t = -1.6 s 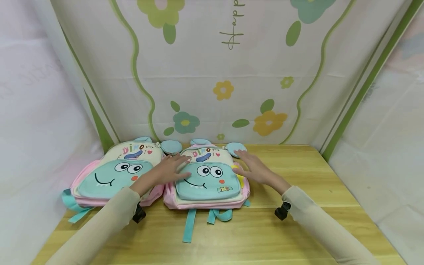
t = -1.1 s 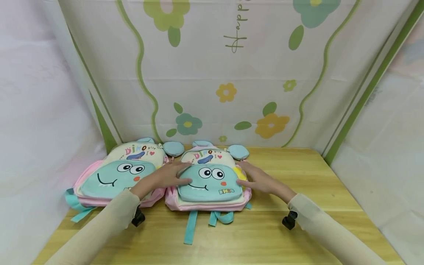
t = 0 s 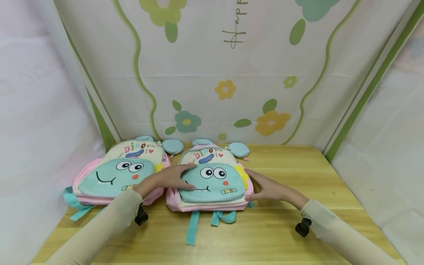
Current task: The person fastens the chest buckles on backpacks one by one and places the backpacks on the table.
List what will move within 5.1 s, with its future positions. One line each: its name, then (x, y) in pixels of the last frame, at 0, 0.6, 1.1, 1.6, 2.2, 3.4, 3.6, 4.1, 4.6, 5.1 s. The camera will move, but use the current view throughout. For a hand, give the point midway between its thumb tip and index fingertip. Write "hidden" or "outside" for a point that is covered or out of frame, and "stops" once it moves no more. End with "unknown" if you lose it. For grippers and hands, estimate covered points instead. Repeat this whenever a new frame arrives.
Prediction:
pink and teal dinosaur backpack: (209, 180) (214, 182) (214, 182) (217, 182) (224, 182) (246, 179) (249, 178) (255, 175) (261, 171) (264, 167)
right hand: (245, 183) (249, 189) (250, 188) (256, 184) (260, 182) (280, 165) (280, 161) (282, 154) (282, 145) (274, 138)

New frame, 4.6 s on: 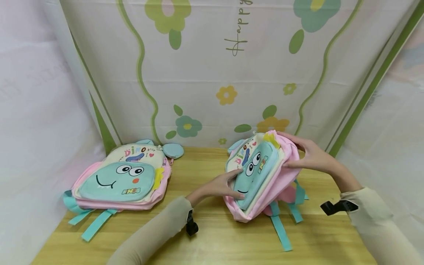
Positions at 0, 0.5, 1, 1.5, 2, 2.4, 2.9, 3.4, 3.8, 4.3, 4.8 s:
pink and teal dinosaur backpack: (262, 175) (264, 171) (267, 171) (267, 171) (263, 170) (258, 170) (250, 171) (246, 170) (242, 170) (237, 171) (234, 172)
left hand: (245, 184) (249, 181) (255, 182) (254, 181) (242, 169) (243, 141) (241, 140) (234, 140) (229, 140) (223, 141) (219, 142)
right hand: (282, 150) (274, 143) (270, 142) (271, 143) (261, 143) (253, 142) (242, 145) (243, 146) (244, 152) (245, 162) (240, 170)

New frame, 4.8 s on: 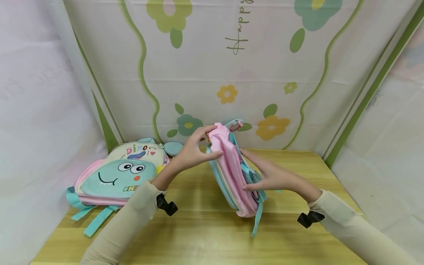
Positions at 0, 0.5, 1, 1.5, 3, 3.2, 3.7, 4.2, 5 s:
pink and teal dinosaur backpack: (234, 170) (229, 171) (226, 172) (223, 173) (228, 178) (229, 178) (233, 180) (238, 180) (246, 181)
left hand: (219, 140) (212, 141) (209, 142) (206, 145) (200, 167) (201, 170) (204, 177) (208, 181) (216, 188)
right hand: (240, 168) (239, 178) (240, 183) (241, 186) (252, 192) (253, 193) (260, 193) (266, 192) (274, 192)

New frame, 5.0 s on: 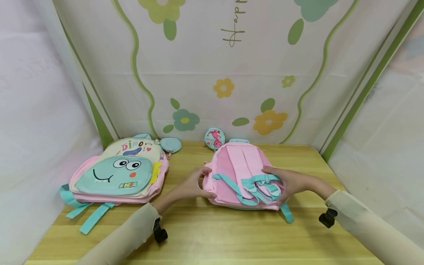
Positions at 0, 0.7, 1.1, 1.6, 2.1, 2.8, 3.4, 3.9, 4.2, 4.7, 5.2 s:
left hand: (214, 184) (219, 188) (219, 188) (225, 178) (252, 176) (267, 182) stops

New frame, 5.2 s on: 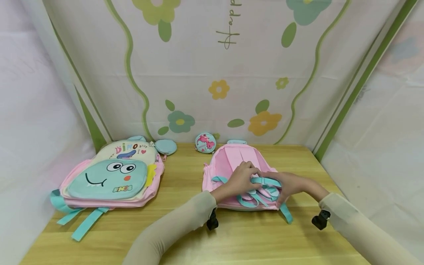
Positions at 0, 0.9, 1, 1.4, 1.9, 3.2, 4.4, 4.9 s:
left hand: (263, 184) (257, 179) (256, 179) (251, 176) (245, 178) (246, 174) stops
right hand: (269, 190) (270, 192) (269, 192) (269, 192) (269, 191) (261, 185) stops

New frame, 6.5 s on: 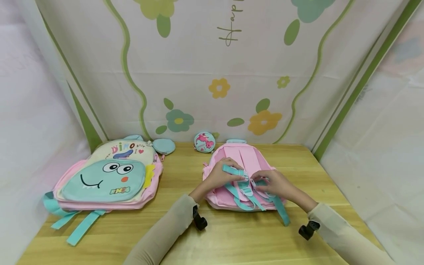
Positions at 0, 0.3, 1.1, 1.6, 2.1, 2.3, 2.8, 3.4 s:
right hand: (254, 186) (254, 187) (255, 178) stops

